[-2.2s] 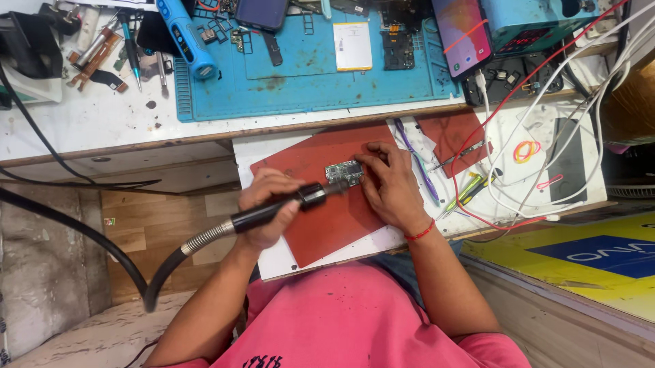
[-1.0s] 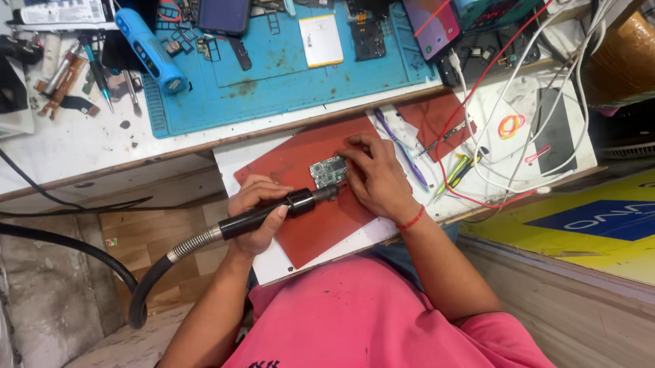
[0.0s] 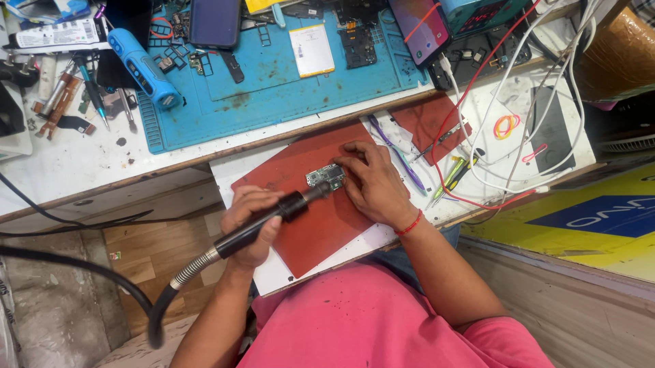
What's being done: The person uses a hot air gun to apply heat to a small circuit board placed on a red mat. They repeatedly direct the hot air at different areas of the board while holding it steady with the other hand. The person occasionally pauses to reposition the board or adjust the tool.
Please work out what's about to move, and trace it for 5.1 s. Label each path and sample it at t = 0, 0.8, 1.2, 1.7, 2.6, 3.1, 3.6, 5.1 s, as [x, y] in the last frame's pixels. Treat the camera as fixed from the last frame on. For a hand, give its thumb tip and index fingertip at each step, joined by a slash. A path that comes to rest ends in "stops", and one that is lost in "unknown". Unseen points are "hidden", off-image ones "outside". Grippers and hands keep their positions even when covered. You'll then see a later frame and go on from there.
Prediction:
black hot air gun: [263, 225] [261, 223] [257, 223] [251, 219] [252, 216] [262, 222] [264, 221] [247, 233]
left hand: [276, 215]/[274, 198] [277, 215]/[275, 198] [271, 211]/[269, 197] [267, 210]/[266, 198] [269, 210]/[267, 199] [277, 213]/[275, 199] [283, 214]/[279, 198] [266, 227]/[258, 211]

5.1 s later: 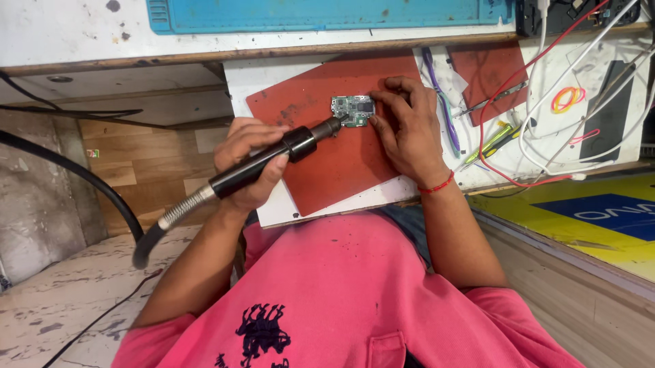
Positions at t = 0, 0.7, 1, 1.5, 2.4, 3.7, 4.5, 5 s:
black hot air gun: [264, 164] [267, 165] [268, 159] [282, 166] [275, 162] [275, 153] [284, 170] [279, 166]
left hand: [287, 161]/[280, 140] [282, 152]/[278, 132] [288, 151]/[282, 132] [307, 161]/[301, 140] [294, 149]/[292, 132] [295, 150]/[285, 128] [311, 169]/[302, 147] [302, 163]/[296, 142]

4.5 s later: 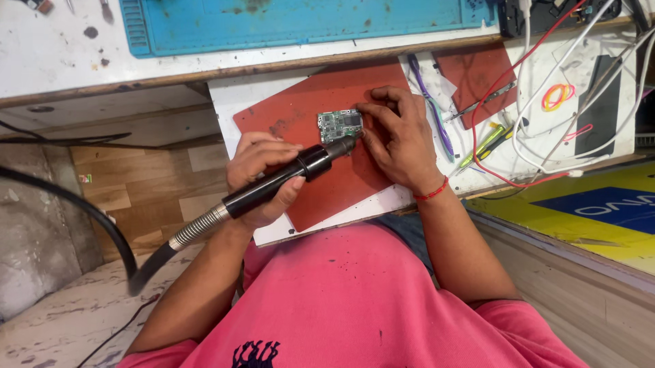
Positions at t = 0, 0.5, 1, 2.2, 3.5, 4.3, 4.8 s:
black hot air gun: [278, 182] [273, 178] [269, 169] [277, 177] [268, 172] [276, 177] [261, 188]
left hand: [305, 179]/[296, 158] [296, 174]/[290, 153] [290, 165]/[281, 144] [303, 173]/[293, 149] [287, 170]/[281, 150] [297, 174]/[289, 152] [284, 169]/[273, 149]

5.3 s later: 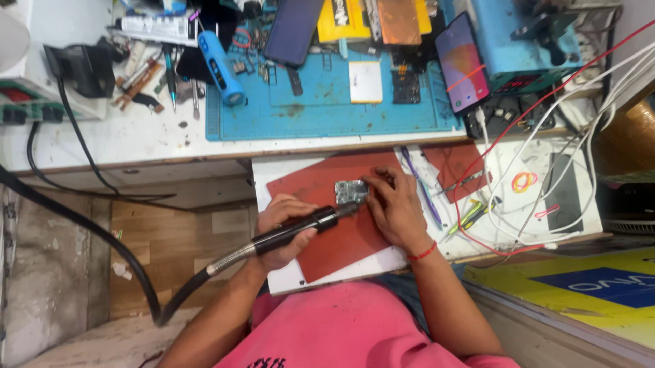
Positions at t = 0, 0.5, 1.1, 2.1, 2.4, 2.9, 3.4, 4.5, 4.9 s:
left hand: [315, 234]/[310, 215] [318, 229]/[314, 211] [312, 216]/[307, 201] [315, 222]/[309, 206] [317, 223]/[311, 206] [321, 229]/[317, 213] [313, 221]/[309, 207] stops

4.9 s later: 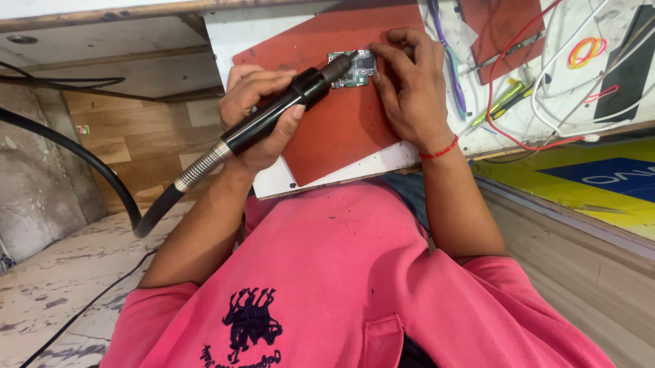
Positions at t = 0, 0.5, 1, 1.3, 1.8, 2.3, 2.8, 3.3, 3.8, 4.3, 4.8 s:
black hot air gun: [276, 112] [285, 121] [286, 120] [278, 113] [281, 114] [285, 121] [286, 126] [289, 127] [288, 125] [265, 120] [276, 135]
left hand: [306, 111]/[292, 87] [312, 118]/[300, 95] [312, 118]/[302, 94] [306, 111]/[293, 88] [312, 119]/[300, 89] [311, 118]/[302, 92] [309, 121]/[299, 95] [309, 124]/[300, 98] [309, 119]/[299, 92] [291, 121]/[279, 98] [300, 127]/[288, 101]

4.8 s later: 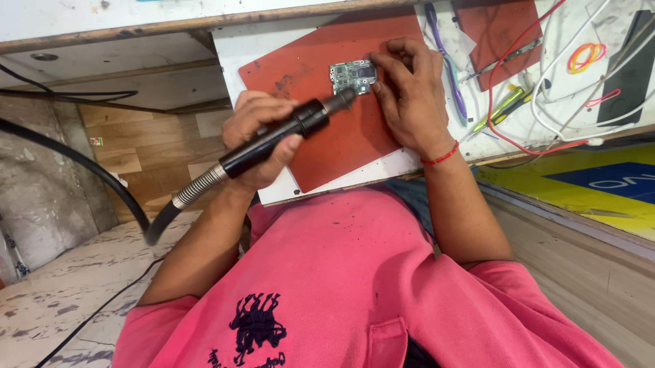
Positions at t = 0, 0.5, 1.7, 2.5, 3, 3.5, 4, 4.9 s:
black hot air gun: [276, 140] [288, 138] [285, 138] [289, 102] outside hidden hidden hidden
purple toothbrush: [447, 62] [447, 62] [447, 62] [447, 62] [447, 62] [447, 62] [449, 71] [369, 108]
left hand: [299, 133]/[288, 107] [310, 133]/[298, 108] [308, 133]/[300, 112] [234, 123]/[242, 106] outside outside [351, 114]/[333, 78] [350, 114]/[333, 82]
right hand: [378, 85]/[374, 57] [379, 86]/[374, 57] [378, 87]/[375, 58] [362, 96]/[373, 59] [366, 88]/[373, 70] [369, 94]/[377, 76] [451, 78]/[455, 73] [379, 116]/[365, 95]

